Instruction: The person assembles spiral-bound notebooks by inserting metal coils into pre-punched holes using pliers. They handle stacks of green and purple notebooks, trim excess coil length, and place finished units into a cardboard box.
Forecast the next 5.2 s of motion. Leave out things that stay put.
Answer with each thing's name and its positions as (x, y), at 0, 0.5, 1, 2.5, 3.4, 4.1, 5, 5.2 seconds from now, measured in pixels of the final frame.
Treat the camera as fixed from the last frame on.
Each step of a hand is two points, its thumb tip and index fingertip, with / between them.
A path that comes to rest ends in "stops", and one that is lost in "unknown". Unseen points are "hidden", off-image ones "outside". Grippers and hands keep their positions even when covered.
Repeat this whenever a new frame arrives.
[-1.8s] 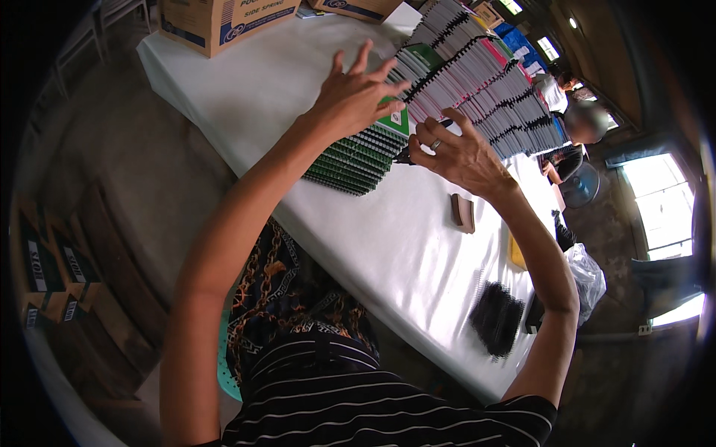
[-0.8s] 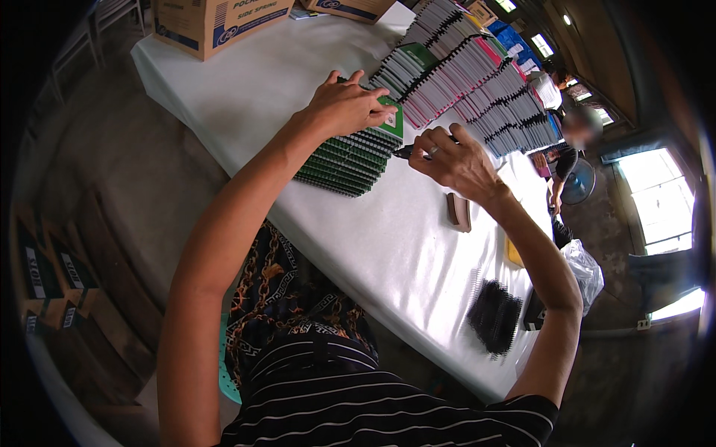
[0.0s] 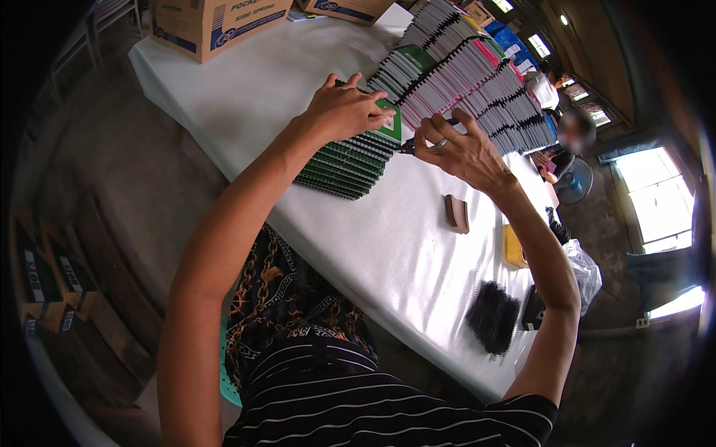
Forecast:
stack of green spiral notebooks: (350, 151) (351, 151) (351, 151) (349, 141) (356, 160) (320, 203) (305, 184) (294, 183)
blue-handled pliers: (414, 146) (424, 148) (416, 148) (432, 258) stops
left hand: (387, 123)/(385, 114) (387, 122)/(388, 114) (386, 125)/(390, 117) (381, 94)/(358, 135) (348, 99)/(314, 120) (317, 158)/(297, 158) (312, 127)/(306, 142) (295, 135)/(295, 154)
right hand: (438, 147)/(427, 143) (447, 141)/(436, 133) (436, 150)/(432, 149) (397, 197)/(352, 201) (430, 154)/(391, 166) (382, 151)/(351, 173) (369, 154)/(345, 175) (367, 157)/(340, 172)

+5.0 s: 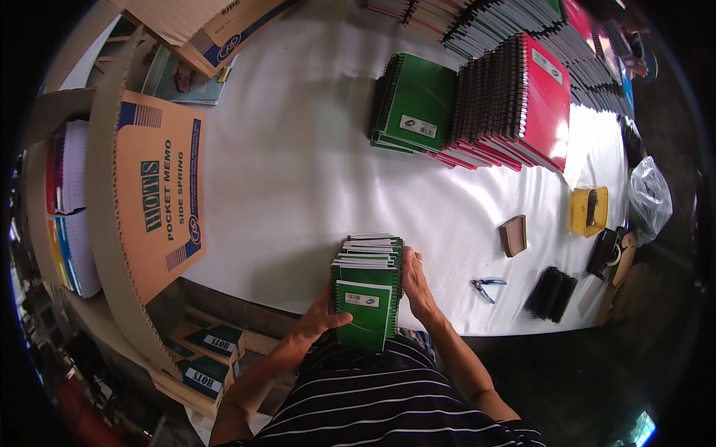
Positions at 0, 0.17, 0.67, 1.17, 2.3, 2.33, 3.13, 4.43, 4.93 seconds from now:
stack of green spiral notebooks: (367, 291) (358, 290) (347, 280) (368, 100) (409, 65) (408, 71) (421, 61) (444, 59) (463, 60)
left hand: (353, 318)/(349, 270) (343, 311)/(346, 278) (325, 296)/(335, 268) (368, 90)/(371, 82) (424, 33)/(415, 43) (427, 33)/(413, 39) outside outside (422, 230)/(398, 152)
right hand: (409, 249)/(395, 253) (408, 253)/(390, 257) (403, 263)/(383, 247) (452, 157)/(418, 122) (469, 192)/(440, 178) (511, 192)/(482, 172) (381, 170)/(393, 153) (586, 108)/(562, 77) (491, 200)/(498, 188)

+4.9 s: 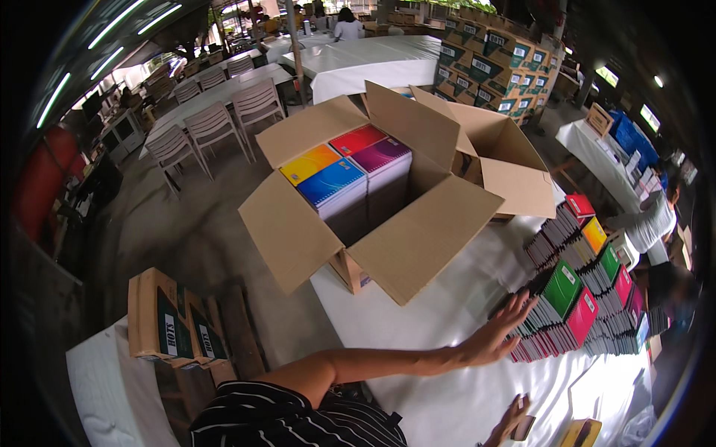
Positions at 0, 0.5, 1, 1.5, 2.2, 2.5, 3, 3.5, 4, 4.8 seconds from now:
left hand: (518, 341)/(535, 299) (393, 356)/(416, 335) (319, 202)/(314, 166) (316, 186)/(314, 160) (308, 188)/(312, 160) (306, 188)/(310, 159) (307, 188)/(312, 159) stops
right hand: (521, 396)/(528, 394) (510, 366)/(514, 357) (471, 229)/(457, 228) (383, 185)/(370, 204) (387, 196)/(374, 207) (420, 179)/(409, 189) (415, 179)/(407, 193) (411, 180)/(396, 187) (413, 161)/(399, 177) (385, 154)/(393, 175)

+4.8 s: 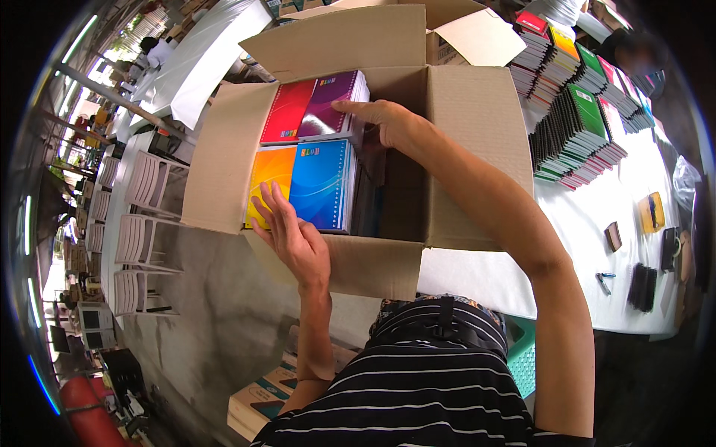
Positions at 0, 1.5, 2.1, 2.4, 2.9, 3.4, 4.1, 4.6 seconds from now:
stack of purple notebooks: (335, 106) (609, 170) (580, 274) (588, 275) (603, 273) stops
stack of purple notebooks: hidden (401, 133) (401, 133) (401, 133) (401, 133) (350, 129) (353, 126) (347, 128)
left hand: (295, 221)/(273, 185) (289, 216)/(289, 184) (247, 212)/(233, 188) (240, 215)/(232, 191) (277, 214)/(254, 192) (309, 220)/(279, 193) stops
right hand: (330, 102)/(350, 115) (626, 150)/(592, 133) (589, 273)/(572, 260) (597, 278)/(583, 259) (558, 133)/(523, 101) (344, 101)/(367, 118) (342, 103)/(368, 117) (330, 113)/(342, 120)

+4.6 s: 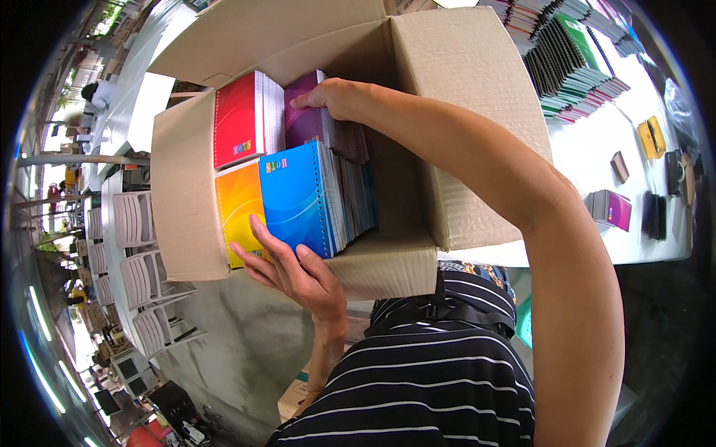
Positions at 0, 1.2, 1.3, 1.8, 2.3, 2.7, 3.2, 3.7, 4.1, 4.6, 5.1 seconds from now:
stack of purple notebooks: (310, 110) (314, 80) (333, 44) (585, 194) (572, 199) (569, 205) (575, 210) (588, 211) stops
stack of purple notebooks: hidden hidden hidden hidden hidden hidden hidden (308, 137) (335, 118) (329, 127) (336, 124)
left hand: (298, 246)/(257, 223) (292, 242)/(266, 211) (291, 241)/(266, 210) (264, 244)/(248, 211) (249, 246)/(230, 214) (245, 249)/(226, 218) (263, 255)/(239, 225) (298, 250)/(259, 224) (278, 243)/(246, 213) stops
right hand: (285, 100)/(302, 102) (283, 62)/(307, 57) (311, 16)/(337, 22) (588, 198)/(573, 182) (584, 196)/(567, 189) (589, 202)/(574, 199) (591, 214)/(578, 215) (403, 59)/(401, 58) (311, 102)/(338, 97) (315, 113)/(329, 103) (330, 116)/(334, 107)

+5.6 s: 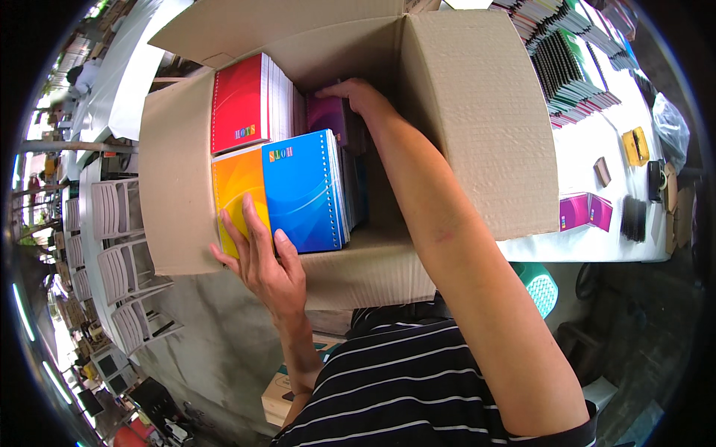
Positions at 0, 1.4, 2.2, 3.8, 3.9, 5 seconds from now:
right hand: (313, 95)/(320, 90) (320, 95)/(334, 111) (302, 94)/(320, 91) (311, 99)/(310, 98) (309, 99)/(311, 97) (316, 96)/(320, 89)

